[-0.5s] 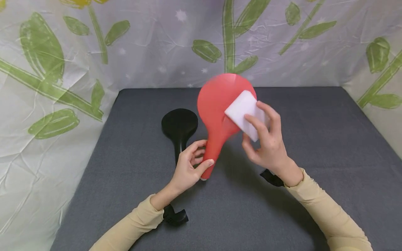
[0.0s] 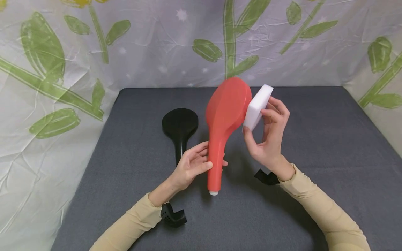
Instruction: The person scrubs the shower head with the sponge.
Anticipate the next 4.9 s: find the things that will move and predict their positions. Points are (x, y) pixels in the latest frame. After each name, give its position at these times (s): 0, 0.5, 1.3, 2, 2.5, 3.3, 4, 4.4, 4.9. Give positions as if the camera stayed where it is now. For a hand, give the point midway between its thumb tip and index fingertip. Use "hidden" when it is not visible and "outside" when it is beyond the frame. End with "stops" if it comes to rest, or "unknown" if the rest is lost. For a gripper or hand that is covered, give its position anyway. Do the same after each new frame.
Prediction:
red shower head: (222, 124) (218, 121) (222, 132) (229, 136) (222, 138) (219, 130) (204, 115) (206, 111) (196, 107)
white sponge: (258, 108) (222, 139) (238, 111) (240, 105) (231, 124) (239, 115) (221, 151) (216, 133) (215, 168)
left hand: (213, 154) (216, 161) (217, 157) (219, 162) (218, 159) (215, 157) (202, 141) (202, 142) (196, 136)
right hand: (249, 121) (221, 148) (233, 119) (236, 113) (228, 131) (235, 120) (222, 156) (216, 142) (219, 170)

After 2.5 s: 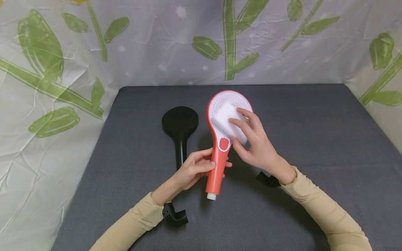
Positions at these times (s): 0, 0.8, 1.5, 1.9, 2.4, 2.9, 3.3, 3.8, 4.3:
red shower head: (222, 137) (219, 128) (204, 113) (206, 109) (195, 105) (200, 107) (196, 106) (207, 111) (202, 110)
white sponge: (231, 123) (239, 113) (221, 150) (216, 131) (215, 167) (213, 139) (212, 175) (218, 137) (215, 162)
left hand: (218, 158) (215, 155) (202, 140) (202, 141) (196, 134) (200, 140) (198, 135) (204, 145) (200, 140)
right hand: (228, 129) (235, 119) (222, 155) (216, 141) (219, 169) (213, 150) (214, 177) (216, 147) (216, 168)

